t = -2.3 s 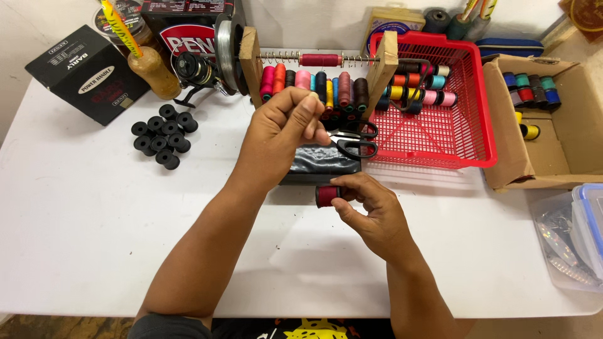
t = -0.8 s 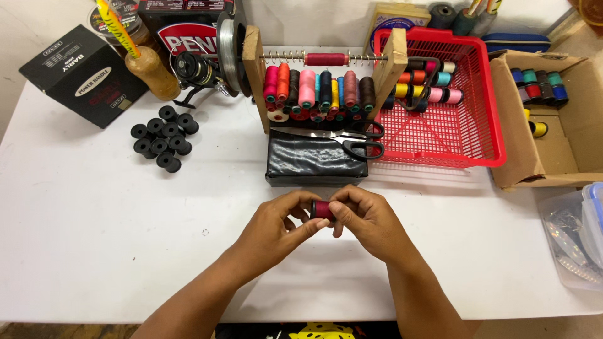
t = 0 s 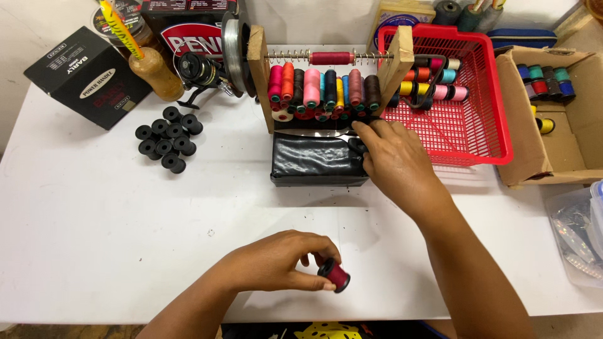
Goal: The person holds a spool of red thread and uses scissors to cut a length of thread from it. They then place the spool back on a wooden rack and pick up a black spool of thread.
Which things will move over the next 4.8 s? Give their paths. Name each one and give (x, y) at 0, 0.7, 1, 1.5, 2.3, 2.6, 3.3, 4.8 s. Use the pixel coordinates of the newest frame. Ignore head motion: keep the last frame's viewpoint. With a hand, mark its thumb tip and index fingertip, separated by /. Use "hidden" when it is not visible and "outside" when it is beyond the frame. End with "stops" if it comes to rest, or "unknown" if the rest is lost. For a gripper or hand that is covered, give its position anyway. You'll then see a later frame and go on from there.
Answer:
black spool wound with dark red thread: (334, 276) (312, 267) (294, 255) (284, 256) (287, 262) (286, 263) (256, 261) (243, 275)
black-handled scissors: (339, 135) (368, 172) (395, 209) (390, 223) (330, 260) (332, 250) (327, 233) (293, 248)
left hand: (331, 288)/(336, 272) (309, 283)/(320, 255) (289, 270)/(300, 242) (278, 273)/(292, 243) (281, 277)/(296, 250) (282, 279)/(297, 251) (248, 279)/(266, 245) (231, 290)/(263, 255)
right hand: (371, 153)/(356, 123) (387, 202)/(377, 167) (409, 230)/(398, 203) (396, 279)/(376, 224) (374, 307)/(325, 263) (349, 281)/(329, 260) (327, 273)/(323, 230) (318, 289)/(292, 270)

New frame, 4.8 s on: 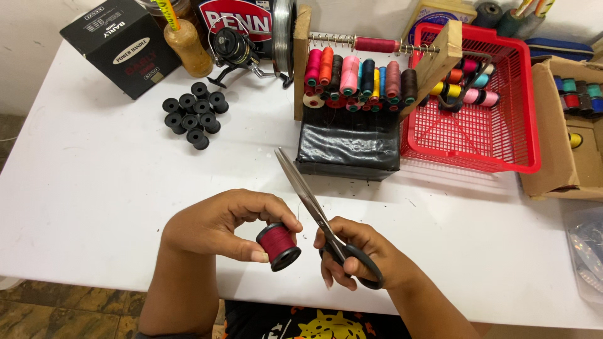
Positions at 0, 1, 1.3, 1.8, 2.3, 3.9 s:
black spool wound with dark red thread: (278, 246) (313, 183) (327, 182) (346, 184) (425, 156) (474, 104)
black-handled scissors: (325, 226) (312, 200) (318, 196) stops
left hand: (266, 258)/(297, 229) (316, 202)/(314, 163) (329, 196)/(330, 160) (347, 194)/(344, 172) (358, 219)/(352, 170) (367, 235)/(369, 209)
right hand: (350, 267)/(319, 249) (332, 208)/(321, 198) (335, 200)/(331, 183) (351, 200)/(354, 168) (424, 185)/(431, 154) (476, 110)/(476, 114)

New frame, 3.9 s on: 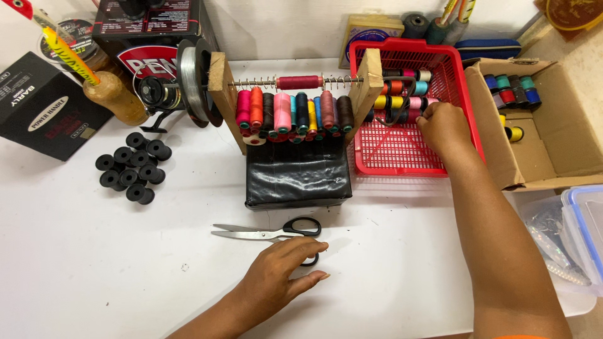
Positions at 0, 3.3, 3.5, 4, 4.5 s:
black spool wound with dark red thread: (415, 117) (432, 123) stops
empty black plastic spool: hidden (205, 135) (321, 138) (365, 157) (382, 162)
left hand: (325, 276)/(324, 248) (208, 154)/(183, 112) (313, 164)/(302, 108) (352, 179)/(359, 130) (353, 203)/(358, 135)

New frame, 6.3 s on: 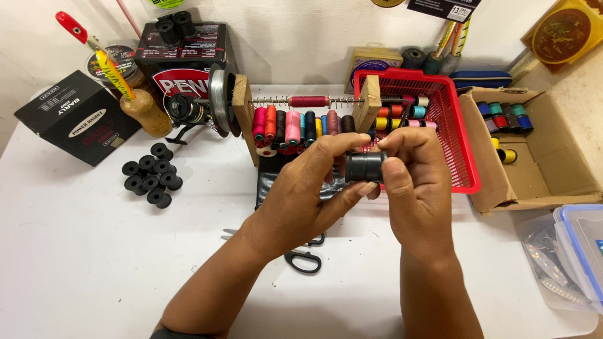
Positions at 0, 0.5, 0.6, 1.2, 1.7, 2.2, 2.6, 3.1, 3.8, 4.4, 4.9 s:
empty black plastic spool: (364, 167) (414, 147) (445, 139) (464, 139) (439, 139) (339, 141) (315, 152) (326, 180) (345, 164) stops
left hand: (367, 187)/(365, 143) (331, 173)/(313, 110) (299, 148)/(274, 93) (286, 164)/(273, 162) (287, 173)/(288, 178) (292, 128)/(295, 130) (304, 133)/(304, 139) (264, 106)/(267, 109) (346, 170)/(344, 159) (328, 153)/(322, 156) (315, 140)/(314, 140)
right hand: (392, 159)/(386, 148) (430, 153)/(439, 138) (458, 153)/(474, 133) (471, 156)/(492, 134) (446, 154)/(458, 133) (348, 152)/(343, 138) (316, 167)/(306, 148) (331, 190)/(321, 191) (348, 177)/(339, 177) (350, 172)/(340, 174) (352, 170)/(343, 174)

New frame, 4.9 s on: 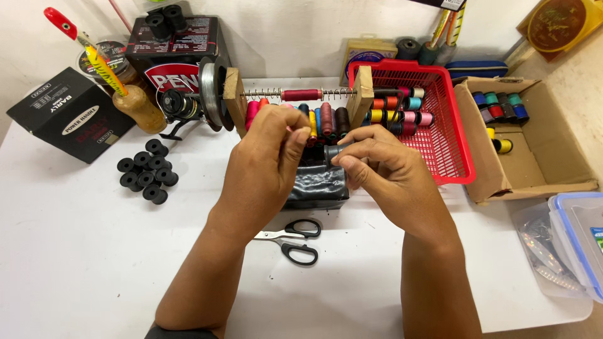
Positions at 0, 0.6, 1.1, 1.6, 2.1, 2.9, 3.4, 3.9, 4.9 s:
left hand: (304, 132)/(304, 132) (321, 146)/(316, 151) (306, 130)/(302, 135) (252, 132)/(278, 108) (336, 158)/(341, 139) (332, 153)/(323, 164) (318, 142)/(317, 135) (318, 144)/(316, 142) (331, 148)/(326, 153)
right hand: (344, 163)/(335, 166) (343, 163)/(334, 166) (340, 166)/(331, 173) (341, 161)/(333, 167) (346, 163)/(338, 168) (346, 154)/(338, 155) stops

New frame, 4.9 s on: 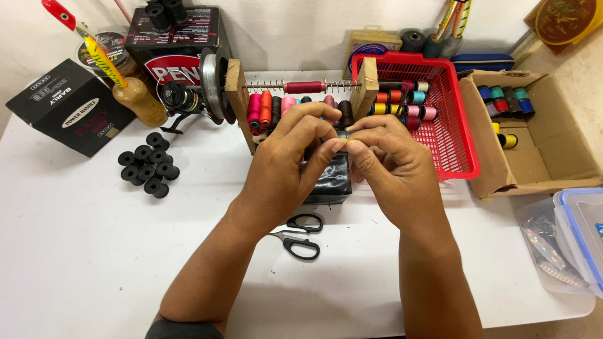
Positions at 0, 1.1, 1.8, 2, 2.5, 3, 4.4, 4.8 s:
empty black plastic spool: (347, 139) (347, 140) (349, 135) (356, 134) (333, 157) (335, 158) (325, 161) (327, 167)
left hand: (336, 141)/(331, 145) (345, 153)/(339, 147) (331, 140)/(324, 144) (324, 138)/(315, 143) (325, 145)/(320, 147) (327, 143)/(322, 145) (320, 133)/(312, 137) (322, 137)/(315, 141)
right hand: (350, 147)/(341, 146) (354, 145)/(345, 152) (359, 145)/(344, 145) (365, 144)/(357, 122) (344, 172)/(336, 150) (348, 170)/(342, 146) (333, 178)/(326, 160) (329, 180)/(326, 160)

